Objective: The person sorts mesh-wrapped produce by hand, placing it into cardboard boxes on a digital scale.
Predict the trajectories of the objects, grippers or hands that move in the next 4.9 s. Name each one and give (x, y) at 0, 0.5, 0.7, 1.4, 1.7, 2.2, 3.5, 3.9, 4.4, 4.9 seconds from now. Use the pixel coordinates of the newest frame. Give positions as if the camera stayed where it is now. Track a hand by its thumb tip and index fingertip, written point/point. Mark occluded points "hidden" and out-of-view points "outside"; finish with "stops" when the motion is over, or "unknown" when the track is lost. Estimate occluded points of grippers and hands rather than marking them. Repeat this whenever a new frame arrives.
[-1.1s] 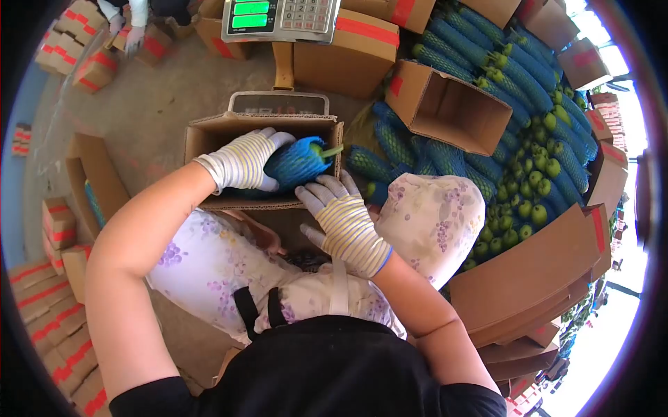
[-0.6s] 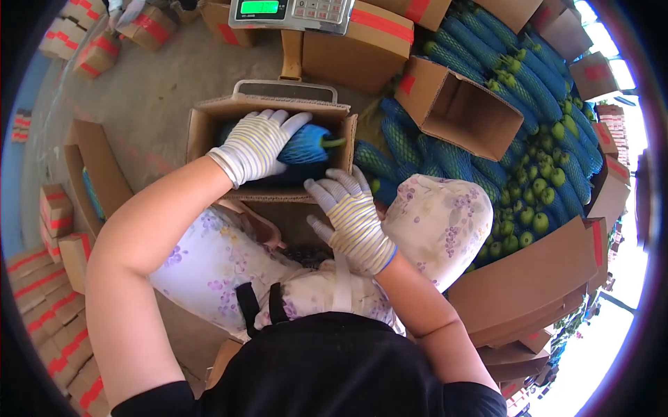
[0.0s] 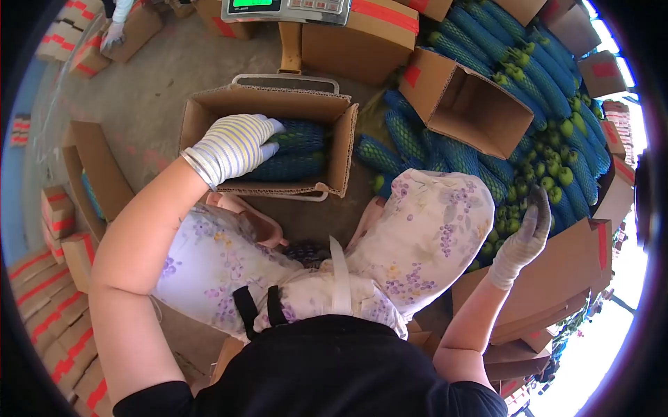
green gourd in blue mesh: (488, 185) (488, 185) (496, 184) (535, 221) (368, 149) (224, 165) (107, 166) (83, 185) (98, 143) (253, 152)
green gourd in blue mesh: hidden hidden (509, 185) (509, 185) (509, 185) (488, 162) (247, 124) (279, 171) (252, 162) (270, 177)
left hand: (274, 146)/(277, 128) (279, 150)/(280, 139) (302, 152)/(306, 136) (382, 188)/(366, 163) (377, 134)/(401, 94) (215, 159)/(232, 122) (69, 173)/(107, 127) (54, 198)/(81, 151) (91, 181)/(118, 128) (254, 177)/(274, 123)
right hand: (532, 209)/(539, 190) (466, 206)/(482, 195) (462, 206)/(485, 187) (521, 275)/(494, 236) (510, 209)/(510, 192) (493, 176)/(504, 161) (254, 205)/(255, 92) (262, 189)/(267, 162) (262, 182)/(263, 152) (397, 151)/(398, 122)

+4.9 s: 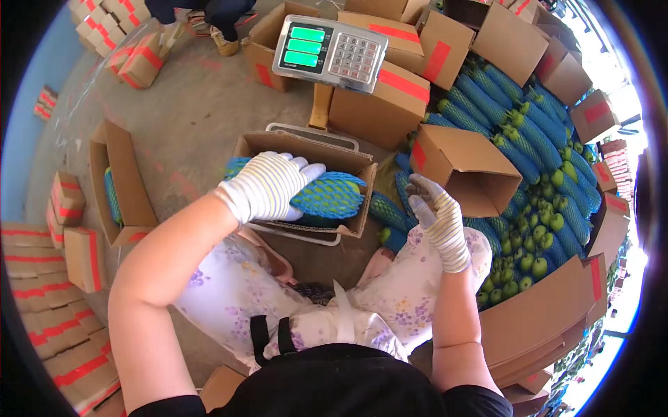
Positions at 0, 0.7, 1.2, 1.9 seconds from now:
green gourd in blue mesh: (300, 190) (309, 179) (317, 185) (337, 181)
left hand: (295, 212)/(317, 169) (274, 149)/(276, 131) (278, 199)/(298, 159) (294, 243)/(262, 176)
right hand: (411, 201)/(413, 179) (388, 213)/(390, 192) (377, 213)/(383, 206) (494, 207)/(496, 204)

